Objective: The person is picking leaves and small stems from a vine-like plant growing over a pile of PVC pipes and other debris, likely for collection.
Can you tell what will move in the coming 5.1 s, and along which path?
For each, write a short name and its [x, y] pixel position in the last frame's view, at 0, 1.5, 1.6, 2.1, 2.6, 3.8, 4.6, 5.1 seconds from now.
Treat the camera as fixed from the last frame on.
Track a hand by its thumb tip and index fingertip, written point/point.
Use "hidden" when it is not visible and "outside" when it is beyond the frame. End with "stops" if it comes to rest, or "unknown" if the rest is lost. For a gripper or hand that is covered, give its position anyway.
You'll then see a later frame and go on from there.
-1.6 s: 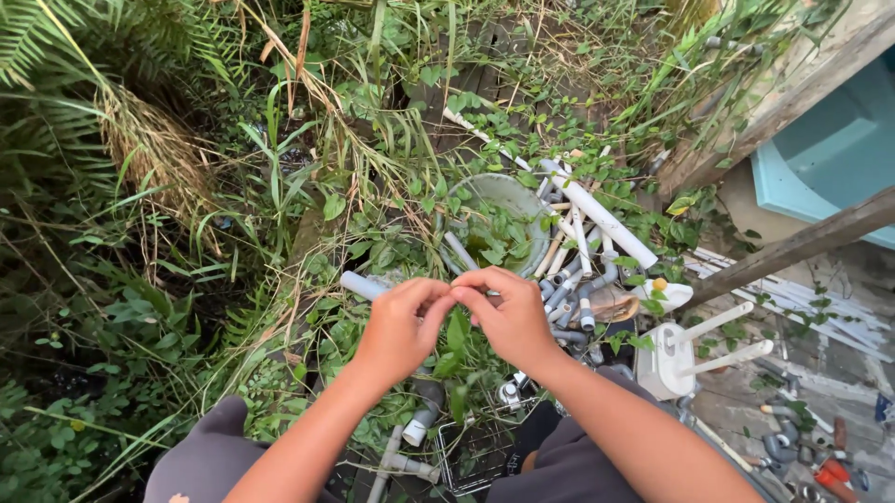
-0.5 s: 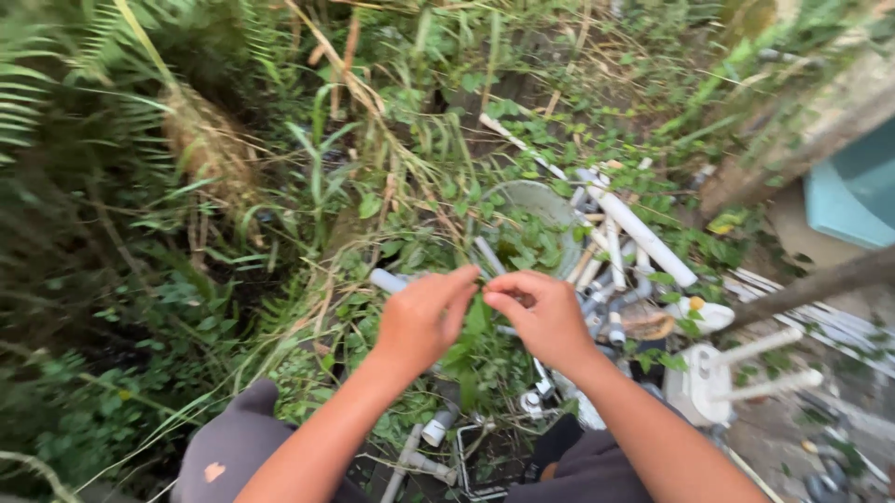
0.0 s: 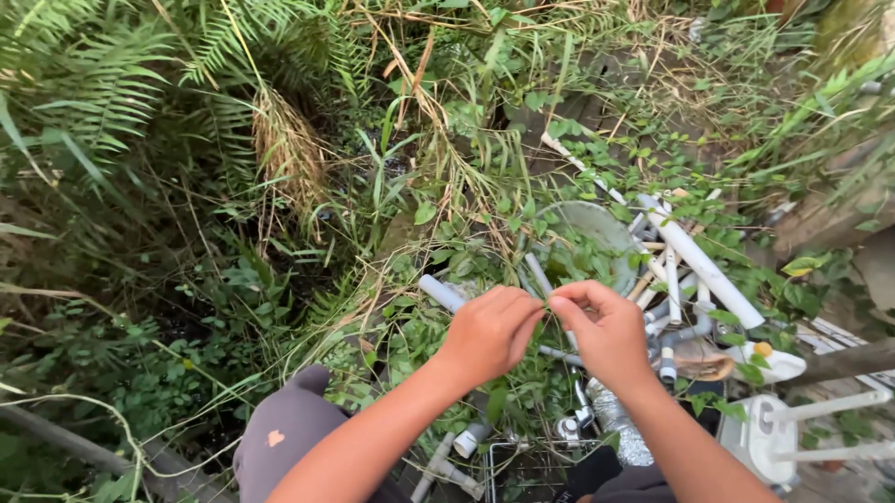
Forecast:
left hand: [539, 311]/[541, 308] [532, 296]/[540, 291] [535, 299]/[539, 293] [537, 315]/[529, 324] [522, 306]/[521, 318] [527, 310]/[533, 313] [522, 304]/[531, 301] [536, 311]/[542, 308]
right hand: [557, 299]/[557, 292] [542, 298]/[544, 289] [545, 296]/[547, 290] [555, 293]/[556, 293] [549, 292]/[546, 291] [552, 302]/[555, 312] [548, 305]/[545, 298] [546, 304]/[546, 297]

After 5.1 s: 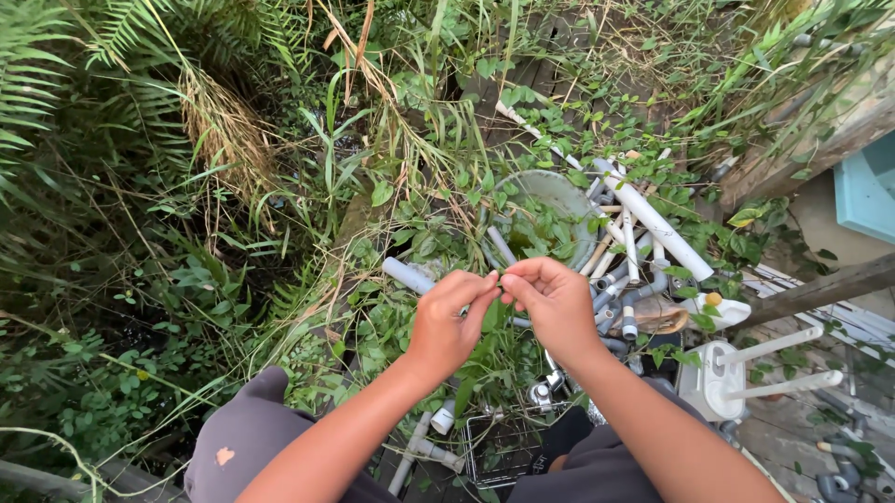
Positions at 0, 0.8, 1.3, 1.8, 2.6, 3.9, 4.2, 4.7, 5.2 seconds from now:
leafy green vine stem: [498, 299] [485, 285] [488, 306] [491, 309] [508, 289] [518, 269] [523, 274] [550, 260] [561, 240]
left hand: [496, 288]/[502, 285] [463, 265]/[472, 259] [444, 247]/[445, 232] [460, 263]/[458, 233] [496, 301]/[496, 303] [486, 290]/[489, 268] [490, 292]/[489, 296] [514, 323]/[501, 327] [459, 264]/[434, 276]
right hand: [506, 280]/[505, 273] [503, 285]/[499, 274] [502, 294]/[493, 287] [501, 292]/[497, 283] [520, 266]/[527, 267] [553, 231]/[563, 238] [545, 241]/[549, 245] [591, 219]/[594, 213] [623, 200]/[625, 207]

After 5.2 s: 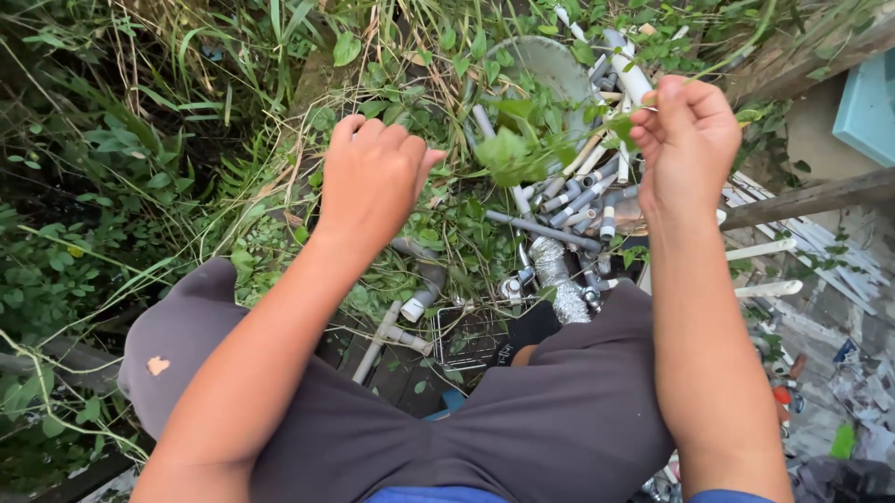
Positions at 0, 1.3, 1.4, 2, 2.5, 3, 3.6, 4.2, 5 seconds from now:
leafy green vine stem: [573, 131] [515, 175] [516, 177] [502, 178] [509, 177] [540, 152] [531, 174] [526, 177] [565, 148]
left hand: [445, 153]/[413, 165] [481, 189]/[481, 191] [480, 192]/[480, 192] [485, 179]/[484, 176] [490, 184]/[505, 189] [441, 136]/[419, 147] [479, 174]/[465, 177] [483, 205]/[490, 201] [463, 180]/[464, 144]
right hand: [662, 82]/[663, 92] [559, 126]/[558, 137] [541, 139]/[542, 144] [522, 154]/[510, 167] [542, 130]/[528, 151] [651, 100]/[632, 114] [592, 107]/[581, 132] [571, 122]/[567, 156] [655, 95]/[643, 125]

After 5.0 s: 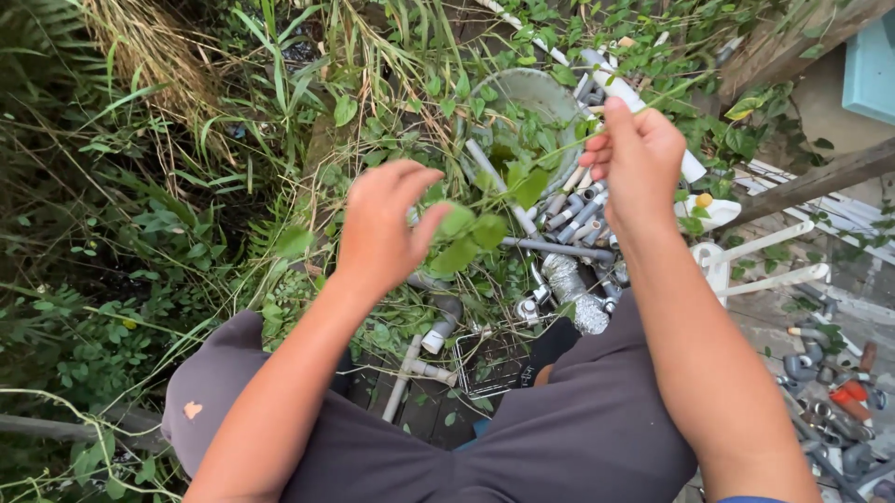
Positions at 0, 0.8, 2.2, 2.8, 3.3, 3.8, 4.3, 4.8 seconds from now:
leafy green vine stem: [538, 165] [555, 202] [508, 180] [506, 153] [553, 142] [464, 201] [527, 249] [474, 213]
left hand: [447, 208]/[443, 176] [480, 278]/[471, 289] [463, 224]/[441, 223] [426, 174]/[425, 192] [294, 134]/[260, 148] unknown
right hand: [613, 104]/[606, 133] [636, 97]/[626, 123] [573, 114]/[571, 147] [591, 103]/[583, 131] [706, 92]/[687, 113] [626, 149]/[628, 160] [608, 185]/[616, 201] [499, 175]/[489, 176]

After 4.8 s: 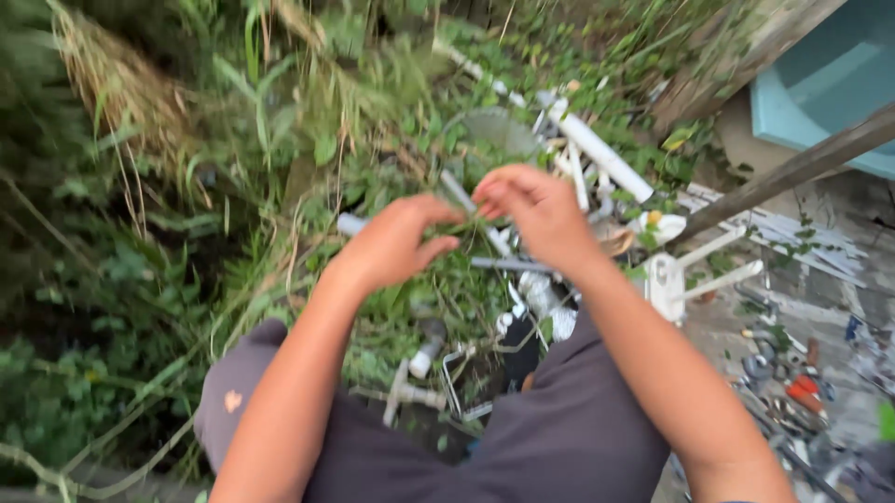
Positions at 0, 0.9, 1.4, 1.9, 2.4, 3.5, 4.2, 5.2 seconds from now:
leafy green vine stem: [473, 218] [431, 225] [435, 220] [439, 218] [435, 213] [459, 207] [464, 205] [466, 211]
left hand: [456, 245]/[462, 223] [433, 228]/[437, 232] [430, 233]/[432, 227] [427, 230]/[426, 228] [433, 227]/[430, 221] [453, 217]/[451, 218] [447, 218]/[447, 222] [419, 205]/[416, 193]
right hand: [492, 184]/[483, 186] [436, 222]/[436, 213] [443, 216]/[440, 207] [447, 199]/[438, 203] [444, 202]/[436, 204] [482, 170]/[469, 187] [496, 158]/[483, 174] [501, 158]/[489, 172]

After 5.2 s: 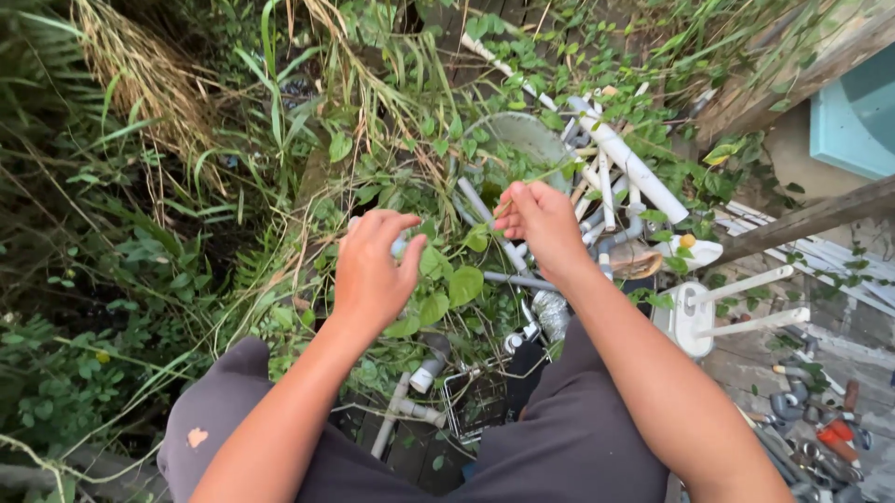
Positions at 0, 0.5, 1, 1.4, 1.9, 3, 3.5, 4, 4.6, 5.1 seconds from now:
leafy green vine stem: [475, 240] [467, 235] [461, 243] [452, 239] [465, 213] [469, 235] [469, 237] [487, 226] [471, 232] [472, 242]
left hand: [421, 237]/[419, 223] [457, 255]/[454, 238] [446, 254]/[459, 248] [444, 245]/[445, 241] [429, 237]/[429, 235] [456, 257]/[450, 253] [454, 251]/[457, 258] [404, 218]/[407, 215] [439, 248]/[448, 233] [454, 266]/[454, 264]
right hand: [520, 185]/[505, 199] [499, 193]/[485, 207] [474, 222]/[470, 216] [462, 232]/[458, 230] [509, 192]/[508, 190] [482, 205]/[484, 211] [489, 195]/[493, 210] [552, 175]/[549, 189] [506, 191]/[505, 197] [491, 197]/[492, 202]

